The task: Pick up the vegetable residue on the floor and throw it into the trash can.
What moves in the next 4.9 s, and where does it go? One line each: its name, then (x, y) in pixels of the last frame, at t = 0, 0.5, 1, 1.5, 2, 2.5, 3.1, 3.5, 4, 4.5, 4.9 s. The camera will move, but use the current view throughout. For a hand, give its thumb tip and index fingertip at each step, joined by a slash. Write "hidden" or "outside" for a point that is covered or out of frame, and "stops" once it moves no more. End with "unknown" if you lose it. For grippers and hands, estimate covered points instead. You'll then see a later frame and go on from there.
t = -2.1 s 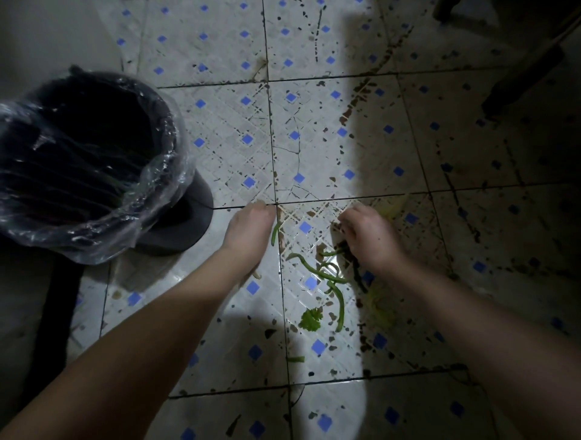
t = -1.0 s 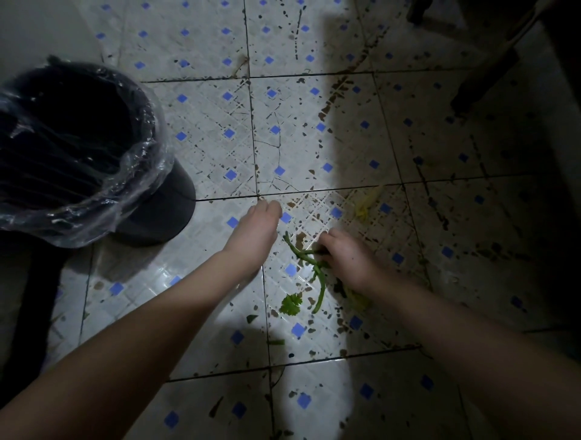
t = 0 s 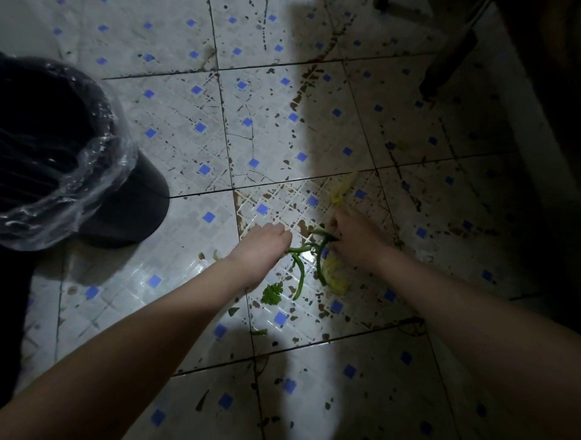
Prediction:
long wavy green vegetable stem: (298, 249) (284, 239) (259, 206) (114, 119) hidden hidden hidden hidden hidden hidden hidden
thin green vegetable stem: (324, 234) (321, 226) (310, 193) (232, 138) (71, 135) hidden hidden hidden hidden hidden hidden
narrow yellow-green cabbage leaf: (341, 191) (341, 191) (341, 191) (341, 191) (341, 191) (341, 191) (341, 191) (341, 191) (341, 191) (338, 202) (337, 207)
left hand: (275, 245)/(284, 243) (259, 237)/(270, 232) (223, 207)/(239, 202) (92, 128)/(101, 115) outside outside (162, 156)/(165, 131) (244, 187)/(251, 168) (262, 209)/(264, 196) (266, 218)/(270, 209) (288, 251)/(313, 229)
right hand: (327, 243)/(330, 231) (328, 231)/(330, 230) (332, 200)/(325, 200) (255, 135)/(248, 140) (100, 135)/(91, 132) (69, 140)/(36, 118) (317, 159)/(281, 130) (365, 193)/(343, 183) (345, 196)/(330, 181) (350, 200)/(341, 190) (350, 207)/(342, 200)

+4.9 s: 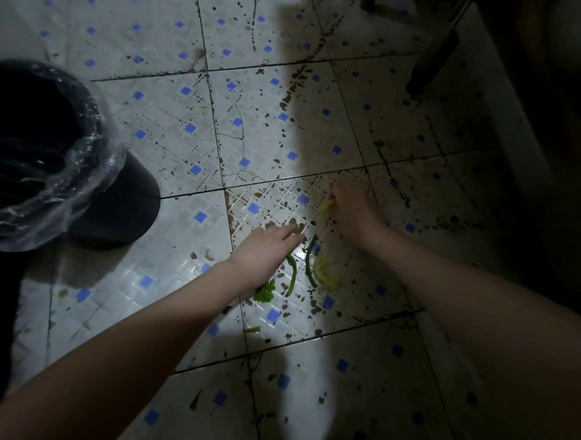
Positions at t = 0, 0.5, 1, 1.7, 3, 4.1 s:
curved green vegetable stem: (293, 272) (290, 284) (277, 273) (248, 291) (270, 303) (128, 148)
dark green vegetable stem: (308, 261) (296, 276) (278, 260) (246, 278) (275, 288) (133, 118)
green celery leaf: (264, 292) (264, 292) (264, 292) (264, 292) (267, 288) (111, 125)
narrow yellow-green cabbage leaf: (327, 204) (358, 228) (342, 251) (308, 261) (308, 262) (246, 149)
broad pale cabbage leaf: (325, 270) (325, 270) (325, 270) (313, 268) (315, 265) (261, 153)
left hand: (280, 249)/(304, 226) (283, 262)/(299, 254) (255, 257)/(266, 241) (229, 282)/(230, 273) (240, 290)/(255, 280) (77, 130)/(78, 108)
right hand: (340, 204)/(332, 198) (366, 224)/(357, 221) (344, 248)/(343, 245) (316, 281)/(314, 259) (328, 269)/(320, 266) (269, 159)/(254, 147)

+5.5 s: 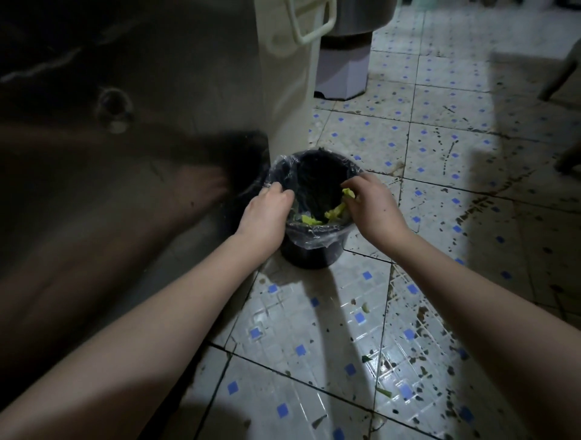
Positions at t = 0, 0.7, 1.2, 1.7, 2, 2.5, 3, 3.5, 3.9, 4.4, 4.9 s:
left hand: (274, 205)/(286, 199) (338, 223)/(348, 221) (347, 281)/(367, 268) (343, 308)/(359, 301) (347, 305)/(361, 301) (357, 303)/(369, 299) (357, 310)/(368, 310) (346, 312)/(355, 314) (331, 320)/(341, 321) (326, 339)/(334, 342) (311, 342)/(322, 341)
right hand: (345, 195)/(341, 182) (419, 250)/(410, 236) (435, 306)/(424, 290) (423, 312)/(411, 302) (424, 312)/(415, 309) (424, 311)/(416, 310) (409, 329)/(396, 319) (376, 353)/(372, 346) (381, 370)/(368, 359) (397, 391)/(391, 392) (392, 388)/(384, 379)

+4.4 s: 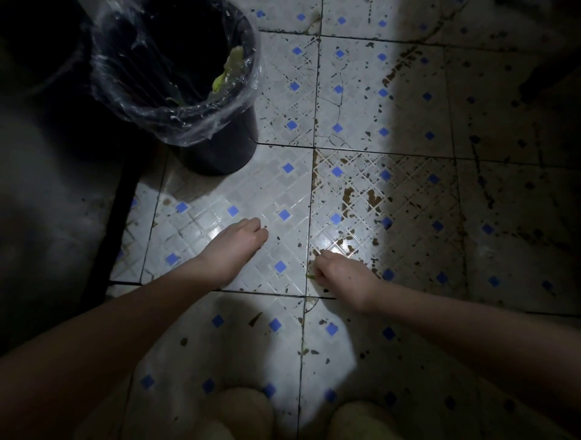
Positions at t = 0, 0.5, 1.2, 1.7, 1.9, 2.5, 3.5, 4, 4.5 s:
small green stem piece: (311, 276) (312, 271) hidden hidden hidden (322, 58) hidden hidden hidden
left hand: (248, 246)/(257, 246) (232, 253)/(244, 248) (246, 245)/(250, 242) (246, 225)/(259, 222) (257, 198)/(267, 196) (206, 77)/(214, 66) (115, 80)/(142, 69) (137, 89)/(159, 83) (142, 26)/outside
right hand: (324, 273)/(318, 277) (320, 272)/(313, 266) (346, 281)/(326, 267) (369, 212)/(369, 213) (381, 169)/(380, 173) (331, 47)/(329, 56) (236, 51)/(208, 34) (256, 55)/(245, 46) (318, 75)/(305, 52)

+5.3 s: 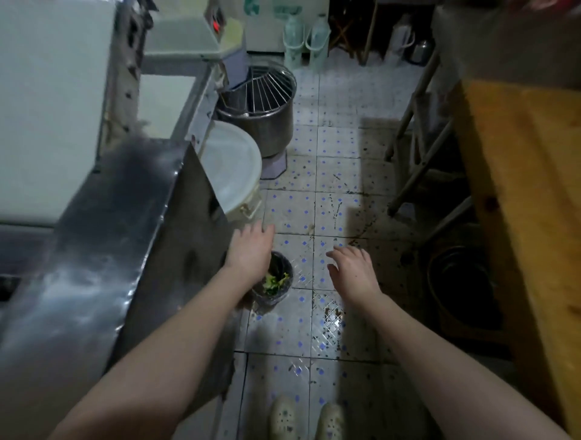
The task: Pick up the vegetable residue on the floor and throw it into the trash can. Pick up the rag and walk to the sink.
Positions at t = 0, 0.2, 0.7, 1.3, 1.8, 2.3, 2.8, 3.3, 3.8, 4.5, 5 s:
left hand: (263, 248)/(268, 225) (243, 231)/(246, 210) (91, 184)/(89, 157) outside unknown
right hand: (330, 262)/(326, 250) (324, 244)/(314, 230) (219, 165)/(203, 151) outside outside unknown

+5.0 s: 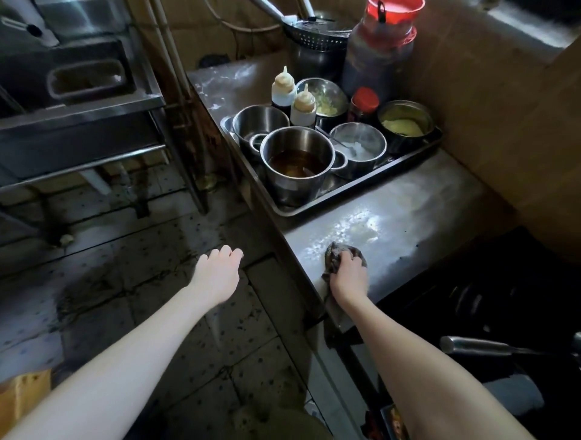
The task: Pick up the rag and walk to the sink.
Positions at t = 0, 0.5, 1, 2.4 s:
crumpled gray rag: (340, 258) (311, 253) (237, 215) (128, 97)
left hand: (234, 263)/(238, 249) (197, 265)/(204, 251) (131, 234)/(138, 223) (21, 89)/(27, 86)
right hand: (337, 272)/(342, 261) (310, 271)/(307, 257) (235, 228)/(229, 211) (119, 90)/(110, 80)

